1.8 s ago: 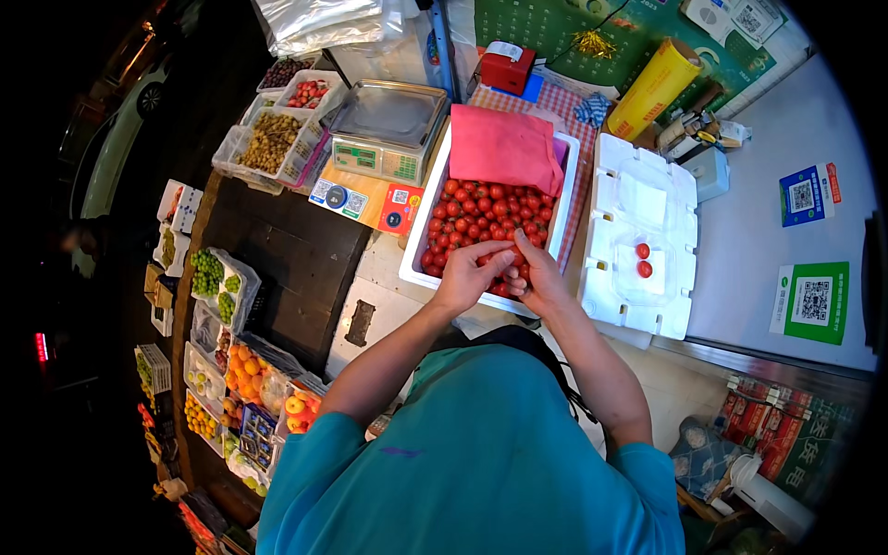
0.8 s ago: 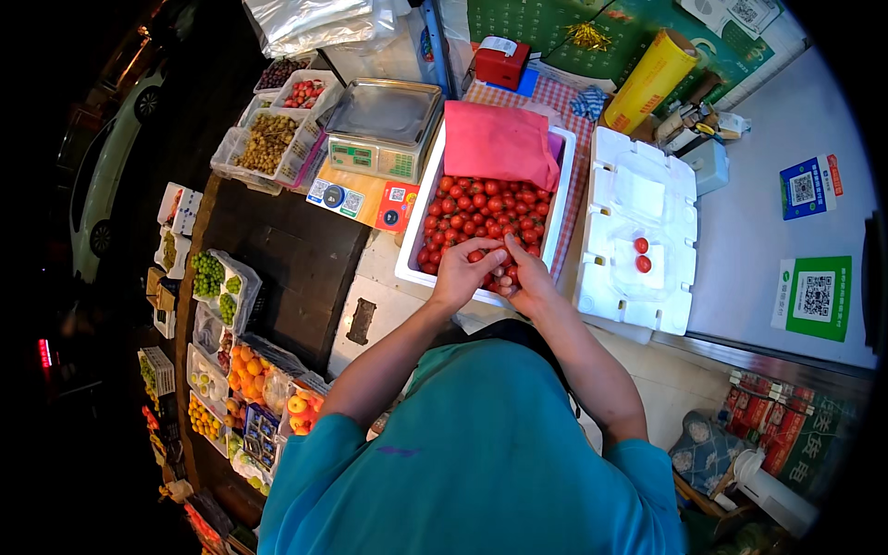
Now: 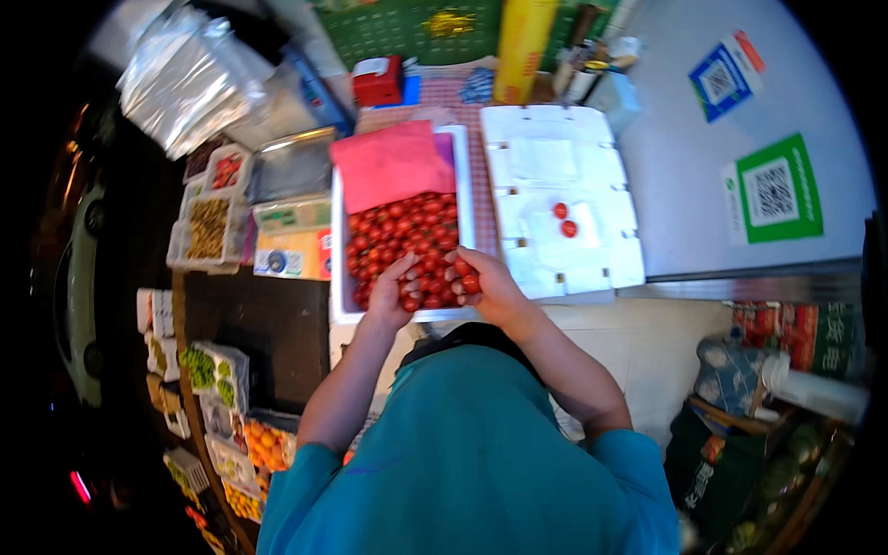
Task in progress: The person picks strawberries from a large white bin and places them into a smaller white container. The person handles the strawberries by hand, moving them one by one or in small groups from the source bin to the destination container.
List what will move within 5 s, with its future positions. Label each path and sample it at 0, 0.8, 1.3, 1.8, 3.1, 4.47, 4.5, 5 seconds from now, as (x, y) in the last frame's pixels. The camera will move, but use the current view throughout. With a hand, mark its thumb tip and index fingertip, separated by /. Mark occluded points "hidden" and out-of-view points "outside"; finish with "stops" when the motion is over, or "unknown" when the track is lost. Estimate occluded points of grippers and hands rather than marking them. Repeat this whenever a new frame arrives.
handful of cherry tomatoes: (468, 277) (567, 246) stops
handful of cherry tomatoes: (409, 289) (543, 247) stops
left hand: (405, 249)/(415, 259) (489, 220)/(488, 222) (401, 286)/(398, 279) (408, 300)/(406, 295) (385, 281)/(387, 270) (389, 259)/(405, 269) (391, 259)/(407, 270) (396, 267)/(398, 277)
right hand: (464, 248)/(451, 259) (621, 222)/(608, 216) (439, 266)/(441, 258) (420, 261)/(413, 250) (423, 250)/(423, 232) (411, 269)/(414, 272) (410, 269)/(413, 272) (432, 291)/(440, 284)

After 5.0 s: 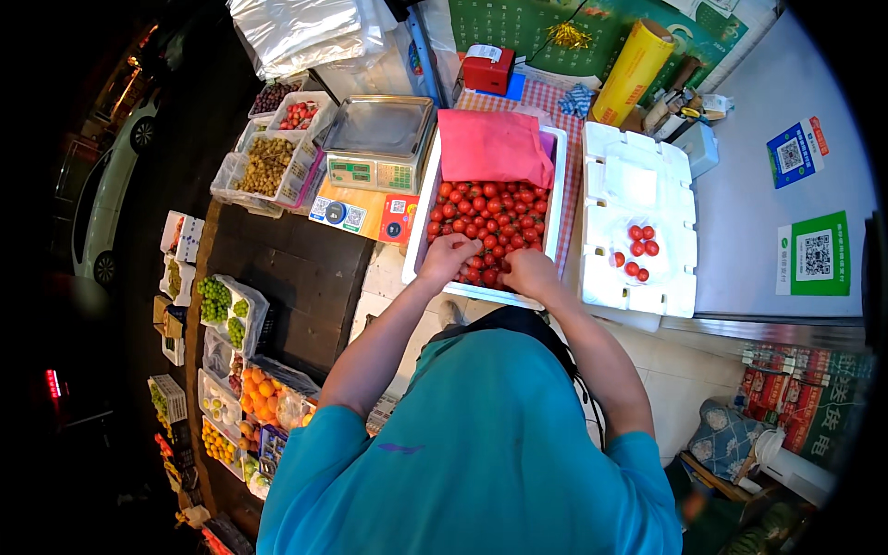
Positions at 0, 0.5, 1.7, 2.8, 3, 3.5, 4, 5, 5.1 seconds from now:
handful of cherry tomatoes: (520, 252) (526, 254) (646, 254) (647, 251) (647, 251) (647, 251) hidden hidden hidden
red cherry tomato: hidden hidden hidden (550, 238) (545, 237) (554, 249) (598, 244) (618, 251) (618, 251)
left hand: (479, 242)/(477, 252) (494, 284)/(483, 275) (633, 234)/(627, 228) (529, 217)/(532, 213) (514, 222)/(514, 203) (555, 245)/(553, 231) (519, 229)/(519, 227) (478, 256)/(470, 255) (464, 243)/(465, 244)
right hand: (503, 275)/(511, 271) (531, 232)/(516, 242) (662, 239)/(651, 241) (573, 229)/(550, 240) (565, 227)/(546, 239) (577, 238)/(555, 245) (607, 244)/(601, 235) (526, 254)/(521, 249) (513, 251)/(512, 241)

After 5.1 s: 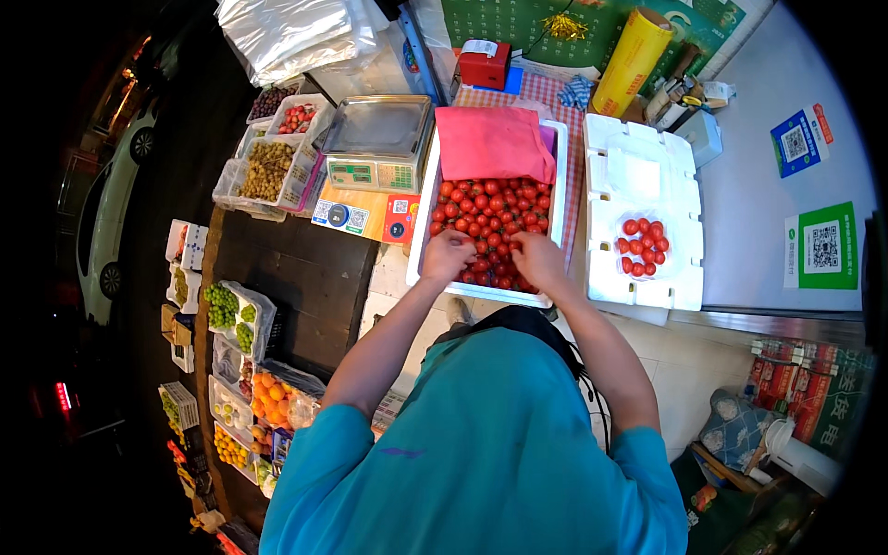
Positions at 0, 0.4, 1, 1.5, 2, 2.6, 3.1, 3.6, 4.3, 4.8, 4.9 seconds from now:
handful of cherry tomatoes: hidden hidden hidden hidden (543, 228) (540, 251) (547, 246) (552, 263) (644, 259) (643, 247) (642, 245)
left hand: (470, 243)/(470, 243) (466, 239)/(462, 235) (460, 212)/(462, 218) (470, 231)/(460, 223) (486, 223)/(477, 222) (529, 238)/(538, 233) (525, 233)/(525, 224) (552, 263)/(572, 256) (659, 255)/(667, 249) (653, 238)/(650, 234) (651, 236)/(647, 231)
right hand: (519, 249)/(518, 239) (520, 236)/(519, 240) (515, 255)/(515, 252) (531, 245)/(533, 239) (546, 213)/(539, 221) (542, 235)/(534, 242) (560, 226)/(542, 220) (571, 227)/(552, 238) (672, 230)/(653, 233) (664, 236)/(653, 226) (663, 235)/(653, 223)

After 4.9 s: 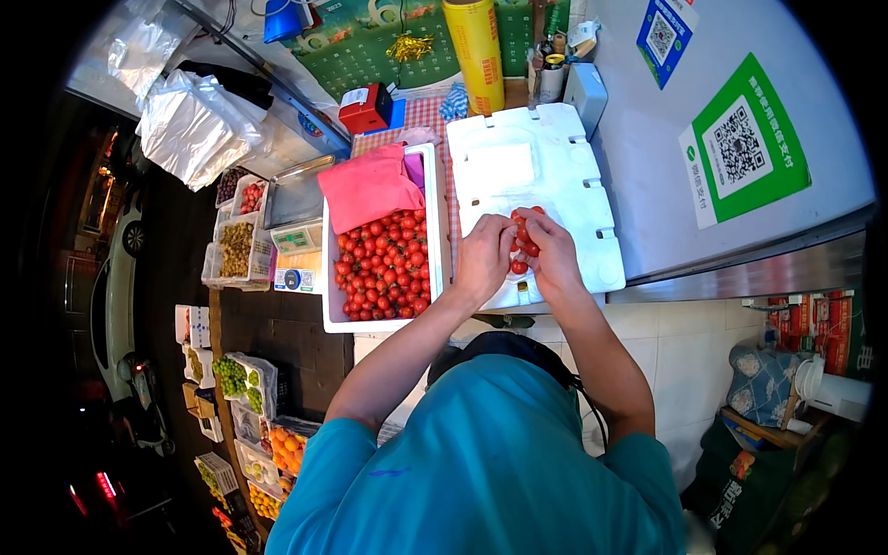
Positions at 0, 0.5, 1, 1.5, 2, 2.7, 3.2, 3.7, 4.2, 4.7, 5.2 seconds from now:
handful of cherry tomatoes: hidden hidden hidden hidden hidden hidden hidden (412, 260) (404, 269) (398, 269) (441, 273)
left hand: (510, 227)/(508, 224) (504, 209)/(508, 214) (380, 273)/(386, 276) (365, 299)/(369, 301) (346, 293)/(345, 285) (377, 269)/(378, 264) (405, 281)/(404, 273) (399, 273)/(402, 269) (367, 268)/(378, 263) (385, 260)/(389, 258) (414, 284)/(417, 275)
right hand: (531, 220)/(519, 211) (562, 214)/(557, 201) (520, 233)/(520, 223) (512, 222)/(519, 227) (391, 244)/(392, 233) (393, 264)/(389, 269) (431, 264)/(434, 260) (414, 251)/(407, 255) (402, 255)/(398, 263) (393, 252)/(392, 263) (437, 276)/(440, 268)

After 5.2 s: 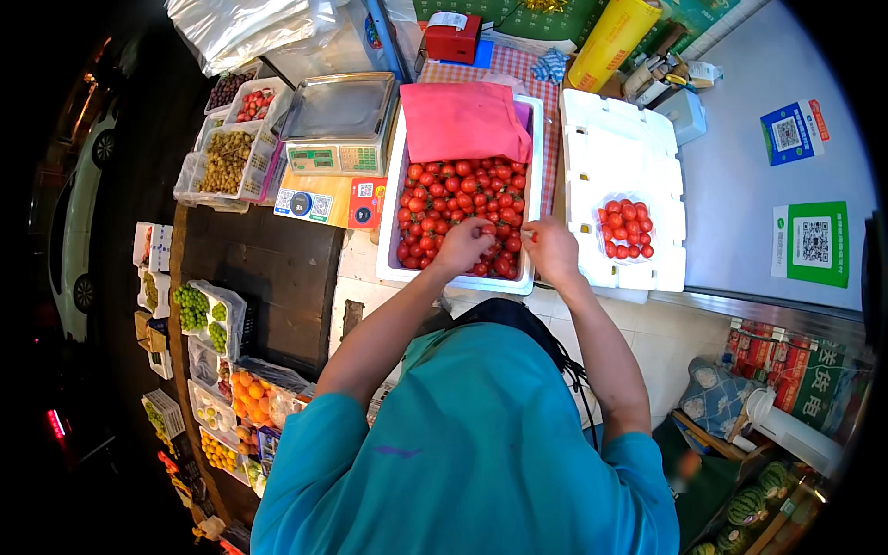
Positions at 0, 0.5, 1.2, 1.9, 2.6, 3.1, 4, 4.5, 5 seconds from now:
clear plastic clamshell container: (624, 216) (624, 216) (624, 216) (624, 216) (624, 216) (624, 216) (624, 216) (622, 225) (602, 242)
handful of cherry tomatoes: (531, 236) (518, 244) (497, 255) (532, 261) (539, 248) (545, 237) (642, 233) hidden hidden
left hand: (493, 239)/(492, 229) (456, 225)/(454, 209) (490, 241)/(488, 245) (491, 225)/(487, 214) (457, 195)/(468, 199) (480, 224)/(477, 217) (545, 204)/(549, 219) (591, 213)/(584, 197) (577, 220)/(574, 211)
right hand: (528, 237)/(530, 229) (506, 247)/(511, 238) (485, 260)/(500, 253) (530, 244)/(523, 241) (498, 239)/(496, 231) (544, 216)/(525, 213) (649, 212)/(643, 210) (656, 235)/(653, 235) (640, 266)/(633, 263)

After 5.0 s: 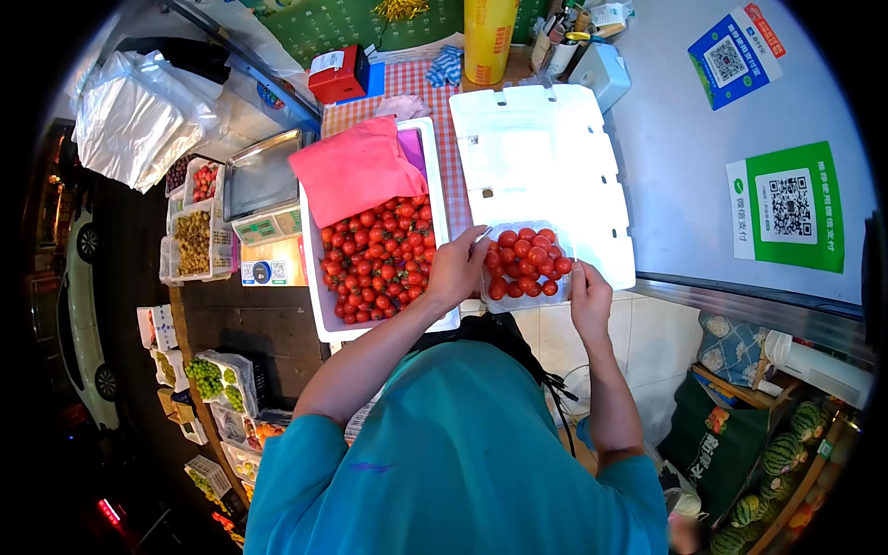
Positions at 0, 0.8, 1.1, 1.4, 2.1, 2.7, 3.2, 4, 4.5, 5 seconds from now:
left hand: (485, 241)/(484, 230) (405, 285)/(403, 274) (403, 284)/(403, 273) (414, 243)/(409, 232) (362, 282)/(373, 281) (383, 255)/(374, 244) (362, 268)/(379, 266) (357, 277)/(371, 278) (367, 282)/(380, 264) (378, 296)/(366, 274)
right hand: (576, 267)/(570, 264) (427, 296)/(429, 292) (424, 287)/(425, 277) (420, 282)/(421, 275) (403, 274)/(403, 282) (399, 250)/(400, 235) (397, 258)/(387, 262) (397, 283)/(389, 271) (380, 283)/(385, 284) (393, 288)/(389, 254)

